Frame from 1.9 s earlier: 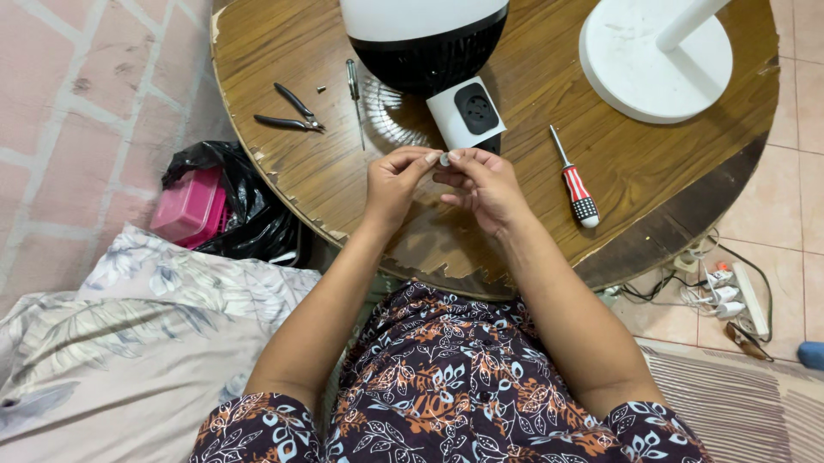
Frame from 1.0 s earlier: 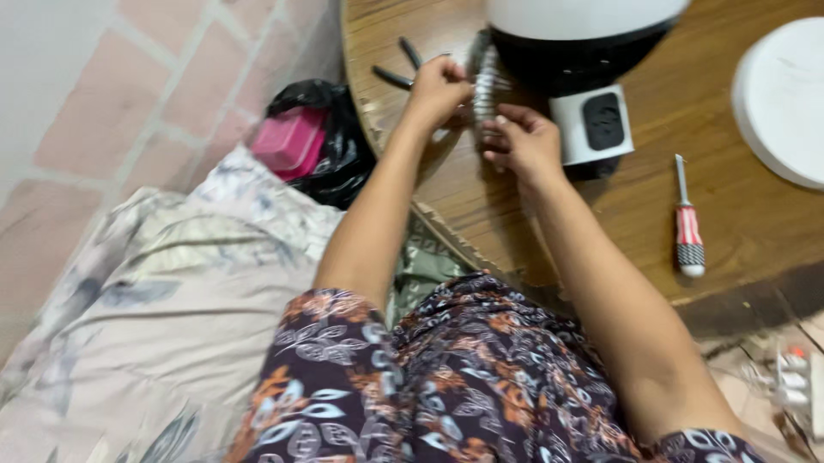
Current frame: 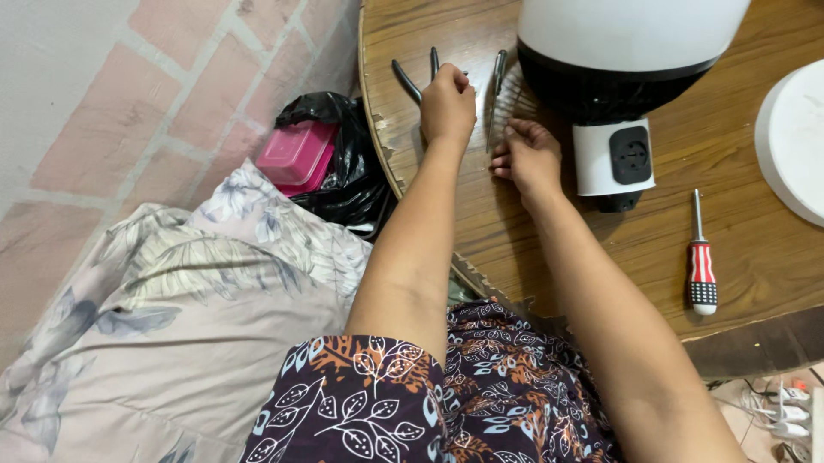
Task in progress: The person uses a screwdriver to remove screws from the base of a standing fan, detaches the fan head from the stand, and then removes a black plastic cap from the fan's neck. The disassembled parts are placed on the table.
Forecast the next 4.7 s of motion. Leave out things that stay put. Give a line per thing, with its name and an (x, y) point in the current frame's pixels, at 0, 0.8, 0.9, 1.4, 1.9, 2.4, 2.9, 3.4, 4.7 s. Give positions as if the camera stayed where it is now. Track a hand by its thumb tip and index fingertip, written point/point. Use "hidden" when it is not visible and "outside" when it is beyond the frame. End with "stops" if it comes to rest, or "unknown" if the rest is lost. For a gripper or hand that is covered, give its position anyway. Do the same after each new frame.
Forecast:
black and white fan head: (621, 71) (621, 71) (621, 71) (605, 85) (605, 76) (607, 78) (617, 78) (609, 78) (684, 97)
black plastic cap: (617, 202) (617, 202) (617, 202) (607, 212) (604, 208) (607, 210) (604, 213) (601, 220) (659, 266)
left hand: (469, 84)/(464, 83) (521, 157)/(511, 154) (546, 175)/(531, 165) (607, 198)/(552, 155) (616, 208)/(574, 155) (611, 210)/(570, 158) (610, 207)/(568, 154) (596, 204)/(562, 152) (614, 219)/(623, 174)
right hand: (507, 130)/(506, 123) (549, 221)/(552, 214) (562, 235)/(569, 226) (607, 216)/(633, 200) (605, 208)/(619, 198) (605, 211)/(626, 200) (609, 219)/(632, 202) (607, 229)/(629, 207) (658, 272)/(695, 252)

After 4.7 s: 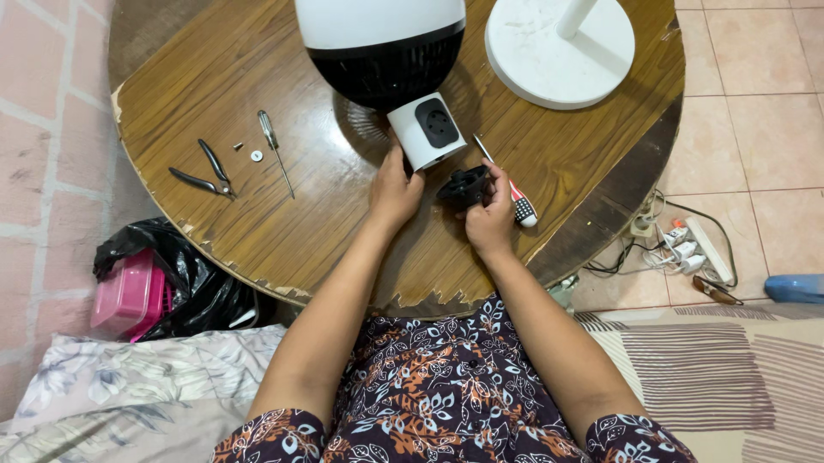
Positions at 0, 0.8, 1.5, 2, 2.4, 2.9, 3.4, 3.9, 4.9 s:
black plastic cap: (465, 188) (453, 192) (343, 188) (283, 171) (245, 132) (230, 108) (235, 106) (229, 89) (235, 106)
left hand: (417, 171)/(400, 133) (413, 204)/(396, 163) (348, 208)/(312, 174) (272, 190)/(237, 164) (243, 180)/(218, 162) (246, 176)/(228, 160) stops
right hand: (470, 193)/(482, 161) (457, 189)/(471, 165) (364, 200)/(367, 163) (306, 181)/(309, 157) (260, 132)/(269, 120) (238, 98)/(262, 105) (237, 95)/(264, 101) (233, 104)/(238, 92) (268, 144)/(256, 125)

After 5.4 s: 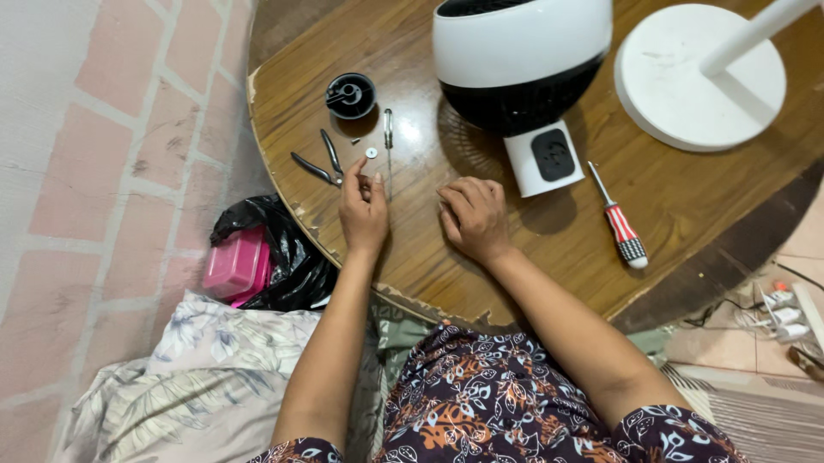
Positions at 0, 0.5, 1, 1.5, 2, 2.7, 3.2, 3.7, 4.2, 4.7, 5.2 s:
black and white fan head: (524, 75) (524, 75) (494, 81) (495, 99) (498, 109) (530, 134) (547, 132) (526, 115) (493, 111) (499, 112) (499, 110)
screwdriver with flag-patterned handle: (618, 221) (618, 221) (618, 221) (618, 221) (618, 221) (618, 221) (618, 221) (618, 221) (618, 221) (618, 221) (584, 225)
left hand: (377, 177)/(364, 158) (447, 197)/(436, 176) (494, 178)/(477, 144) (496, 179)/(470, 134) (535, 198)/(524, 146) (552, 241)/(574, 211) (583, 232)/(599, 201) (557, 198)/(557, 177) (533, 188)/(530, 181) (544, 186)/(539, 188) (544, 186)/(542, 186)
right hand: (443, 206)/(442, 190) (530, 198)/(573, 187) (505, 202)/(550, 173) (528, 228)/(567, 198) (540, 246)/(575, 212) (564, 276)/(601, 236) (566, 270)/(608, 215) (530, 259)/(574, 225) (496, 257)/(534, 222) (551, 241)/(563, 212) (580, 237)/(593, 227)

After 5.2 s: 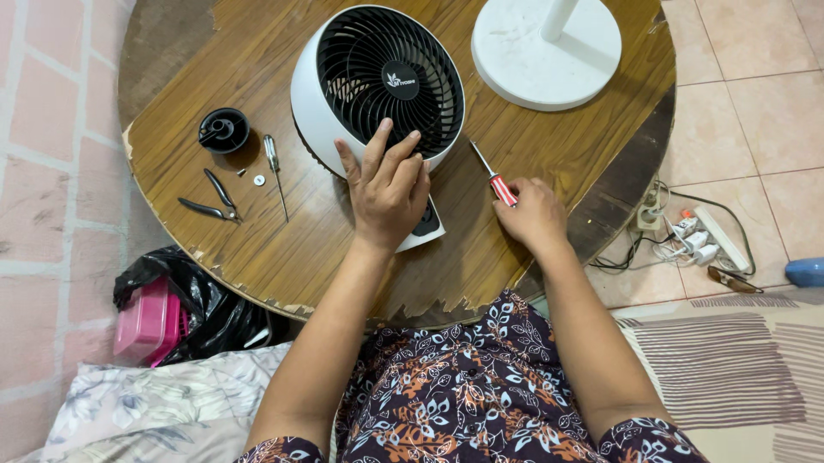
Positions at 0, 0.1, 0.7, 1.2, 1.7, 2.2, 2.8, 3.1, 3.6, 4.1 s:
black and white fan head: (377, 102) (376, 100) (382, 97) (387, 103) (391, 97) (386, 101) (378, 103) (372, 104) (370, 109) (347, 107)
screwdriver with flag-patterned handle: (502, 190) (502, 186) (490, 136) (487, 136) (487, 138) (474, 150) (462, 154) (459, 161) (451, 190) (436, 212)
left hand: (423, 162)/(421, 163) (423, 163)/(423, 158) (412, 174)/(425, 160) (403, 180)/(420, 170) (416, 179)/(416, 165) (421, 161)/(322, 120) (403, 169)/(302, 126) (400, 172)/(296, 131) (410, 183)/(308, 140) (395, 169)/(291, 139)
right hand: (499, 203)/(511, 190) (501, 192)/(509, 183) (474, 132)/(475, 147) (461, 143)/(465, 144) (463, 153)/(471, 147) (447, 166)/(459, 159) (431, 169)/(448, 156) (439, 169)/(449, 159) (464, 197)/(455, 189) (460, 216)/(446, 208)

